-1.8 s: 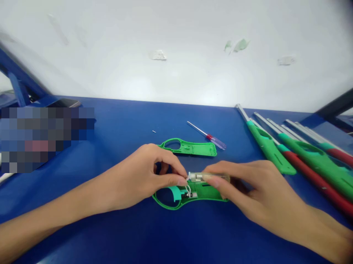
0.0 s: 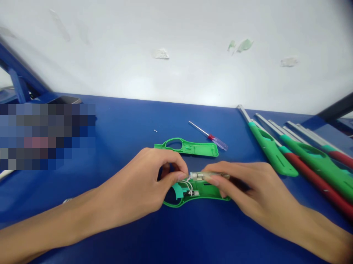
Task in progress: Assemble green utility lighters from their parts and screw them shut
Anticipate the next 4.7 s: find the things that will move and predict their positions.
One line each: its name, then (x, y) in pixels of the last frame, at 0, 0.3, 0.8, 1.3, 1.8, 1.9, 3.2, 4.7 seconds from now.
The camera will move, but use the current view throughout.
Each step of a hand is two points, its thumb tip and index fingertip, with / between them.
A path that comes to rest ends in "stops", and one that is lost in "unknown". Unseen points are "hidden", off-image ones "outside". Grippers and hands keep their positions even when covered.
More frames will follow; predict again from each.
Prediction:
left hand: (182, 174)/(182, 186) (183, 173)/(184, 187) (179, 171)/(182, 183) (178, 171)/(181, 185) (179, 171)/(181, 185) (179, 171)/(182, 186) (183, 185)/(188, 183) (183, 187)/(188, 186)
right hand: (207, 176)/(202, 181) (206, 177)/(200, 181) (209, 175)/(202, 180) (209, 179)/(199, 177) (208, 180)/(199, 178) (208, 180)/(199, 177) (207, 171)/(200, 176) (213, 180)/(210, 183)

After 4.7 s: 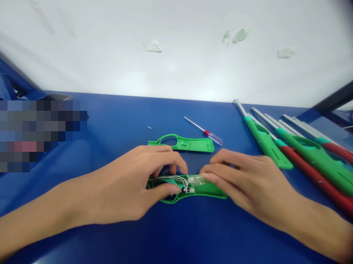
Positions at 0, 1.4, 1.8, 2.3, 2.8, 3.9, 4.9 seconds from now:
left hand: (177, 184)/(182, 183) (177, 187)/(182, 185) (178, 189)/(183, 183) (179, 190)/(185, 184) (181, 188)/(186, 181) (184, 189)/(190, 188) (182, 187)/(194, 189)
right hand: (207, 176)/(205, 179) (208, 178)/(202, 176) (209, 177)/(204, 173) (212, 173)/(203, 173) (215, 172)/(203, 173) (210, 181)/(202, 179) (211, 184)/(201, 182)

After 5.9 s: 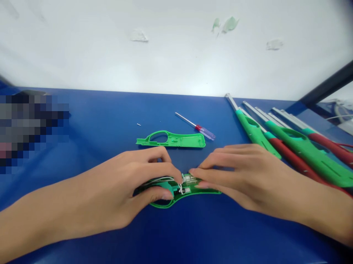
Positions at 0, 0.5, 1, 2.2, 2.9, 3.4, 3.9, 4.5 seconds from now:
clear lighter fuel tank: (200, 178) (199, 180) (200, 180) (202, 171) stops
left hand: (170, 188)/(181, 194) (171, 188)/(184, 190) (172, 187)/(183, 190) (172, 185)/(182, 188) (170, 187)/(182, 195) (166, 188)/(176, 202) (166, 189)/(184, 180) (164, 186)/(186, 182)
right hand: (204, 178)/(194, 180) (207, 177)/(197, 182) (213, 172)/(194, 179) (209, 174)/(188, 184) (205, 180)/(189, 187) (202, 180)/(191, 185) (205, 175)/(189, 185) (202, 180)/(189, 186)

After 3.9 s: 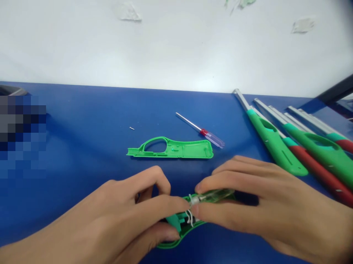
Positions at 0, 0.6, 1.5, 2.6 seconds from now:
clear lighter fuel tank: (213, 196) (210, 195) (209, 193) (200, 207)
left hand: (164, 218)/(188, 208) (161, 214)/(191, 209) (164, 214)/(199, 206) (154, 206)/(174, 216)
right hand: (218, 206)/(194, 214) (211, 207)/(194, 213) (218, 202)/(198, 210) (217, 216)/(194, 213)

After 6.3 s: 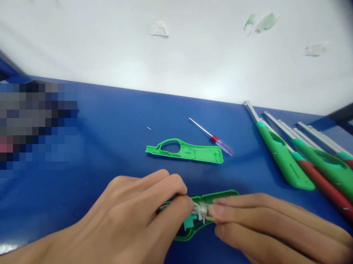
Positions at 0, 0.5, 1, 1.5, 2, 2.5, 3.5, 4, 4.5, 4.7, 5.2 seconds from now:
clear lighter fuel tank: hidden (214, 198) (216, 193) (213, 192) (212, 191) (212, 192) (215, 189) (215, 191) (214, 189) (214, 191) (216, 194)

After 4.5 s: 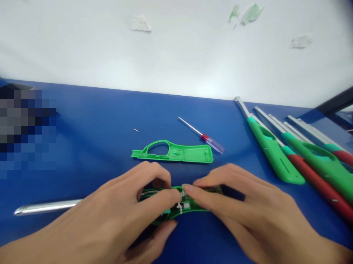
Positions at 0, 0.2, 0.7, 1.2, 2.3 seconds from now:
right hand: (215, 197)/(187, 196) (207, 195)/(188, 193) (199, 206)/(183, 209) (200, 212)/(185, 213) (213, 168)/(199, 161)

